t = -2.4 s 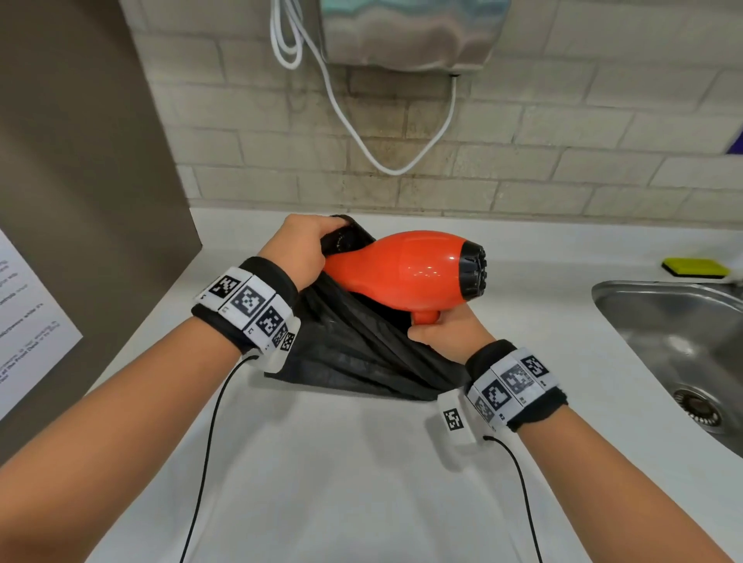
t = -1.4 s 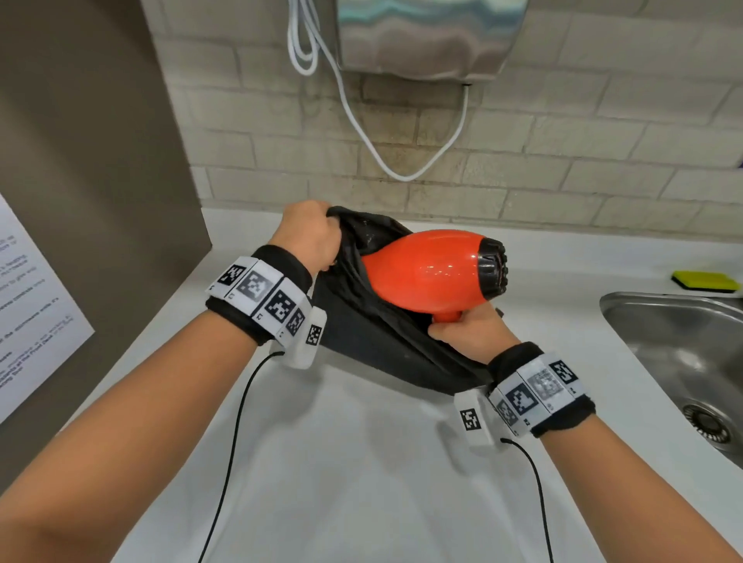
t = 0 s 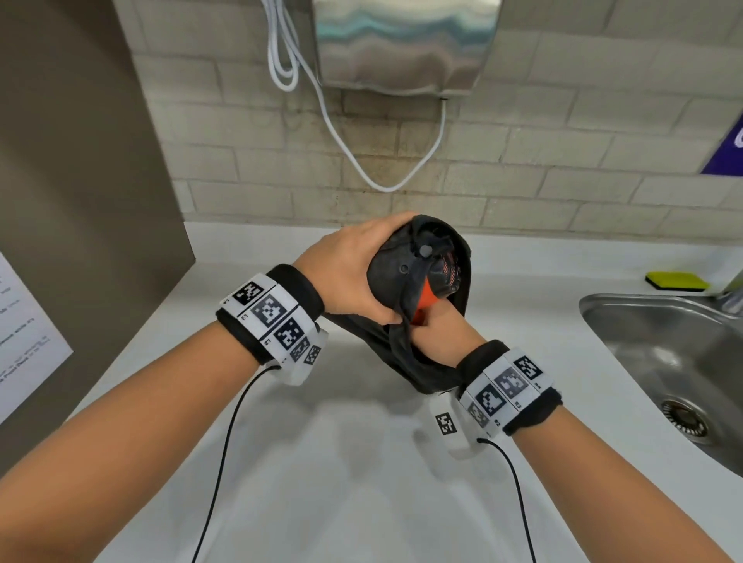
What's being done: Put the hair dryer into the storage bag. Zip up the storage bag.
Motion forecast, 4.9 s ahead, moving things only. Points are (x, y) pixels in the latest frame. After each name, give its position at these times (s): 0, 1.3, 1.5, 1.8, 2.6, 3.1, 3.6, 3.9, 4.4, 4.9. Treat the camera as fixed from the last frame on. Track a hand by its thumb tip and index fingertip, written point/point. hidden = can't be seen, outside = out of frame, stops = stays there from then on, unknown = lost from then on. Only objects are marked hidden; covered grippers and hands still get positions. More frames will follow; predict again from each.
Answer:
orange hair dryer: (433, 288) (346, 304) (342, 291) hidden hidden hidden hidden hidden (339, 296) hidden
black zippered storage bag: (397, 304) (388, 333) (377, 333) (377, 333) (356, 332) (358, 335) (338, 338) (342, 342) (333, 348) (334, 341)
left hand: (404, 321)/(419, 216) (346, 340)/(327, 277) (333, 307)/(330, 277) (327, 288)/(299, 287) (326, 278)/(332, 268) (313, 296)/(315, 276) (306, 267)/(311, 264) (325, 311)/(308, 289) (313, 303)/(311, 281) (302, 309)/(307, 291)
right hand: (399, 323)/(393, 307) (461, 290)/(459, 287) (457, 289)/(458, 286) (465, 282)/(470, 278) (388, 291)/(384, 279) (412, 280)/(386, 269) (351, 286)/(346, 285) (354, 287)/(346, 283) (312, 297)/(318, 303) (338, 287)/(336, 296)

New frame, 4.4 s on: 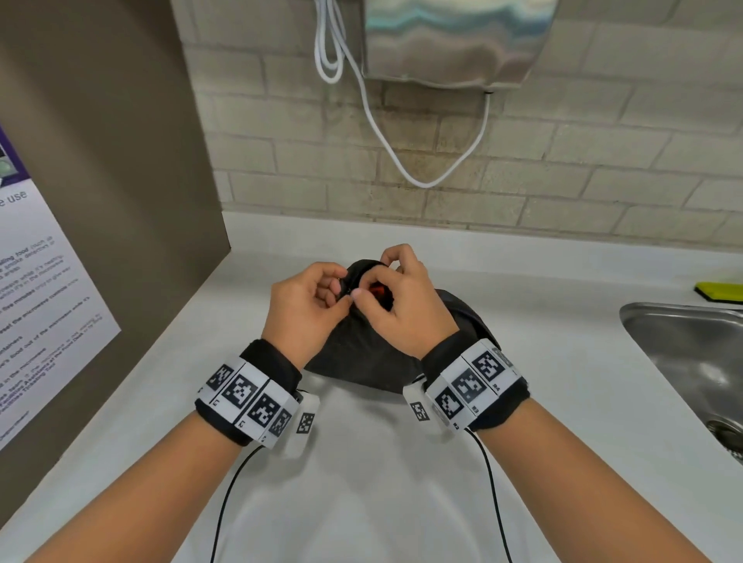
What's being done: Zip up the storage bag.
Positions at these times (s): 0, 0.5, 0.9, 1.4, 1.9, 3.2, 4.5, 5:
black zippered storage bag: (369, 342) (370, 335) (374, 336) (398, 336) (400, 339) (298, 269) (274, 279) (274, 273)
left hand: (351, 296)/(350, 274) (339, 302)/(346, 284) (375, 277)/(374, 273) (337, 273)/(348, 272) (355, 324)/(362, 307) (206, 220)/(229, 218) (250, 265)/(247, 239) (228, 278)/(245, 239)
right hand: (352, 290)/(356, 296) (376, 281)/(373, 290) (393, 263)/(384, 270) (528, 333)/(524, 342) (471, 336)/(469, 340) (392, 226)/(370, 237) (314, 257)/(320, 260) (306, 274)/(321, 260)

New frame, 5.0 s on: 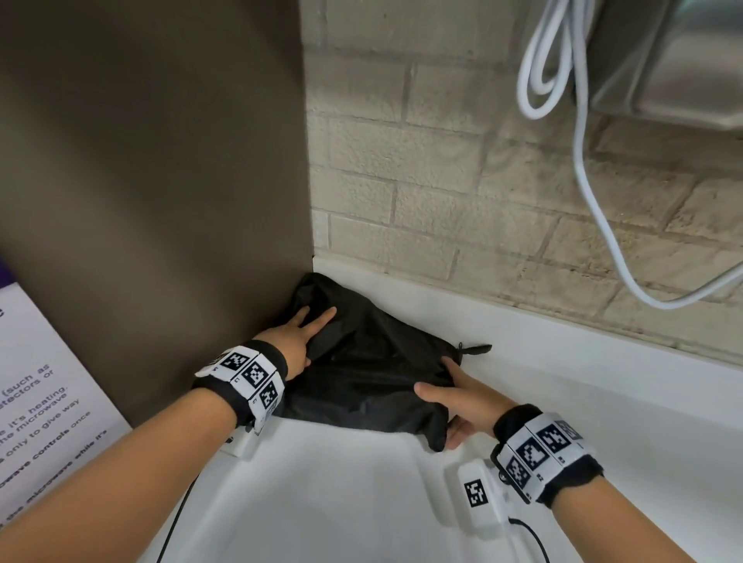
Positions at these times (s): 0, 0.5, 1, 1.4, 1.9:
left hand: (305, 360)/(335, 306) (312, 350)/(340, 302) (303, 365)/(339, 302) (295, 360)/(340, 304) (312, 389)/(326, 350)
right hand: (413, 387)/(431, 355) (411, 373)/(422, 352) (432, 357)/(446, 348) (439, 358)/(456, 340) (441, 427)/(436, 399)

